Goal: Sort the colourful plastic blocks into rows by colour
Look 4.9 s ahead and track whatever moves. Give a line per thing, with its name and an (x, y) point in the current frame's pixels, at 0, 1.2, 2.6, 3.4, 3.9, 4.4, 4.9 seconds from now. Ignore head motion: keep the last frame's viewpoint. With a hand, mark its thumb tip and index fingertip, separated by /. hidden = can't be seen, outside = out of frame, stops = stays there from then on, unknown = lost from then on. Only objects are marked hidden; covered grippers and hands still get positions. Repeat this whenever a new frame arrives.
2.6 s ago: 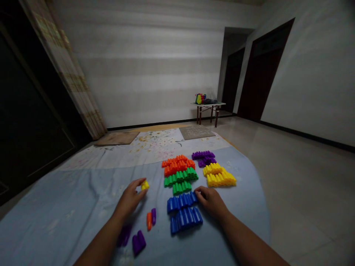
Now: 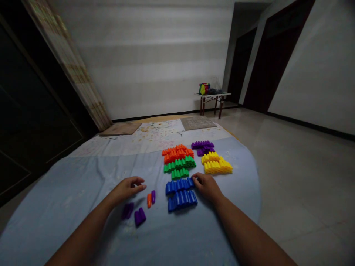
purple double block: (128, 211) (128, 212) (143, 177) (188, 146) (198, 140) hidden hidden
left hand: (147, 186)/(145, 184) (134, 208)/(131, 205) (147, 180)/(148, 170) (189, 148)/(189, 142) (199, 143)/(199, 138) (193, 133)/(191, 132) (158, 175)/(157, 176)

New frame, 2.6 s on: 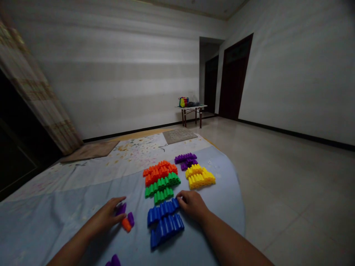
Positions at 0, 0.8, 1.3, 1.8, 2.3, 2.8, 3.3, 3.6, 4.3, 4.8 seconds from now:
purple double block: (120, 210) (171, 162) (182, 154) hidden hidden hidden hidden hidden hidden hidden
purple double block: (114, 262) (114, 262) (114, 262) (114, 262) (114, 262) outside (121, 218) (127, 204) (142, 177) (185, 152)
left hand: (125, 213)/(127, 200) (173, 165)/(172, 159) (182, 157)/(182, 152) (176, 148)/(173, 147) (138, 205)/(137, 205) outside/(125, 252) (127, 220)/(131, 218) (130, 201)/(132, 197) (145, 181)/(142, 176) (187, 154)/(184, 149)

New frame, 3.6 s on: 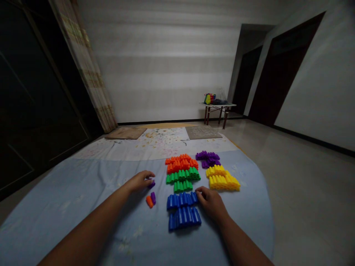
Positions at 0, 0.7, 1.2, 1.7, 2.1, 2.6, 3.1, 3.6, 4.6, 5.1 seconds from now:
purple double block: (151, 183) (166, 163) (209, 148) hidden hidden hidden hidden hidden hidden hidden
small orange block: (149, 201) (149, 201) (149, 201) (149, 201) (149, 201) (149, 201) (149, 201) (160, 187) (177, 164) (179, 155)
left hand: (154, 181)/(155, 178) (167, 167)/(165, 163) (210, 152)/(208, 146) (211, 153)/(209, 147) (170, 153)/(169, 150) (139, 179)/(141, 177) (142, 181)/(144, 180) stops
right hand: (199, 193)/(195, 195) (198, 191)/(194, 192) (198, 192)/(194, 191) (198, 193)/(193, 192) (199, 191)/(195, 193) (201, 190)/(199, 190) (165, 189)/(162, 186) (147, 202)/(146, 200) (176, 163)/(176, 163) (179, 156)/(177, 155)

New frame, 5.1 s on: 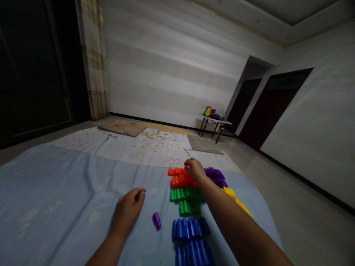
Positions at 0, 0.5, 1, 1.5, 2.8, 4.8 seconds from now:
small purple single block: (156, 220) (156, 220) (156, 220) (156, 212) (225, 167) hidden
right hand: (187, 168)/(184, 166) (190, 166)/(186, 165) (184, 168)/(181, 166) (155, 221)/(154, 212) (225, 170)/(225, 167) (215, 192)/(214, 196)

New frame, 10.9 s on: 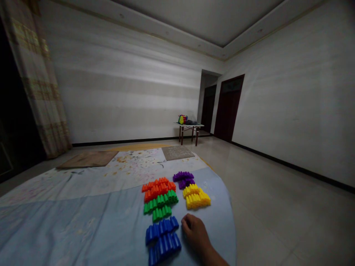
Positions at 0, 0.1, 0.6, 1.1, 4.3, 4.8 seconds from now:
bunch of orange blocks: (158, 188) (158, 188) (158, 188) (158, 188) (139, 197) (141, 197)
right hand: (184, 221)/(183, 227) (184, 221)/(183, 227) (185, 221)/(183, 227) (185, 223)/(184, 229) (151, 184)/(150, 184) unknown

